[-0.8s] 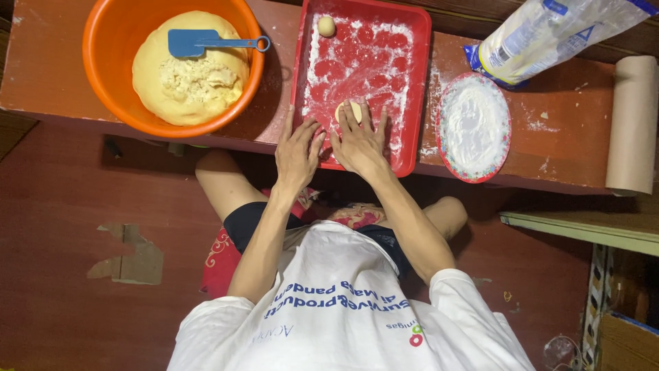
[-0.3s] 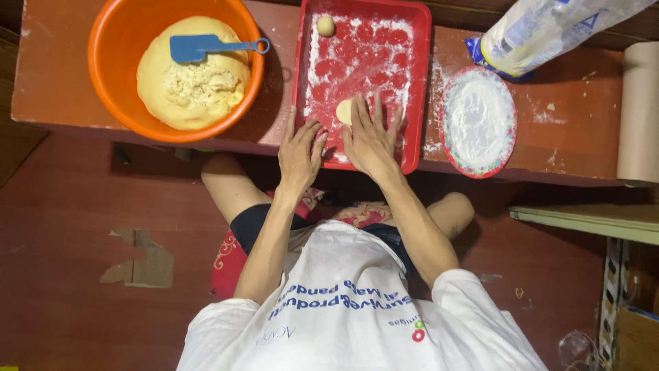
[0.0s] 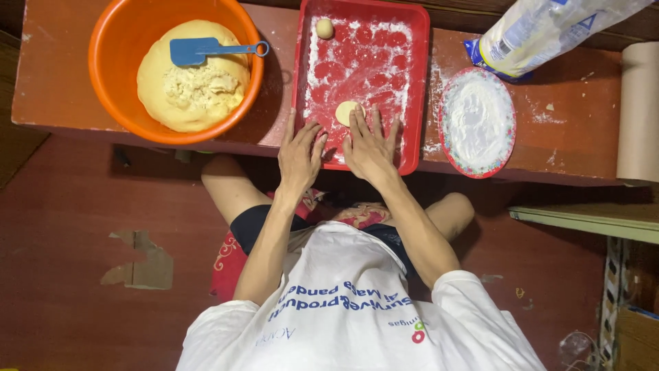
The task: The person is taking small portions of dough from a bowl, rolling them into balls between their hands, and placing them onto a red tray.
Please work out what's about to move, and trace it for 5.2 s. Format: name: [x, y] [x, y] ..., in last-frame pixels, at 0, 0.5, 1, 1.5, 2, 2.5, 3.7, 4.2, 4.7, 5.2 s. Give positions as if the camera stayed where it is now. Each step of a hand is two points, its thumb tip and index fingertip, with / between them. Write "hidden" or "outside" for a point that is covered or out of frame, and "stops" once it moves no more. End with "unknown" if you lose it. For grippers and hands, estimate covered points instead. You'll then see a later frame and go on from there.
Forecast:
right hand: [348, 139]/[354, 116] [342, 134]/[345, 108] [354, 125]/[367, 45] [351, 114]/[365, 39] [348, 109]/[369, 34] [350, 122]/[358, 44] [339, 124]/[350, 44] [340, 115]/[354, 42] [346, 112]/[367, 35] [357, 120]/[374, 49]

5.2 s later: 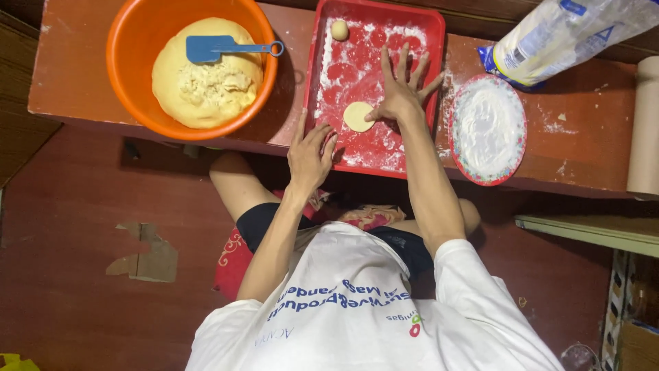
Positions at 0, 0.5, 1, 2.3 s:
right hand: [366, 119]/[385, 48] [361, 119]/[374, 44] [351, 117]/[359, 42] [361, 121]/[360, 47]

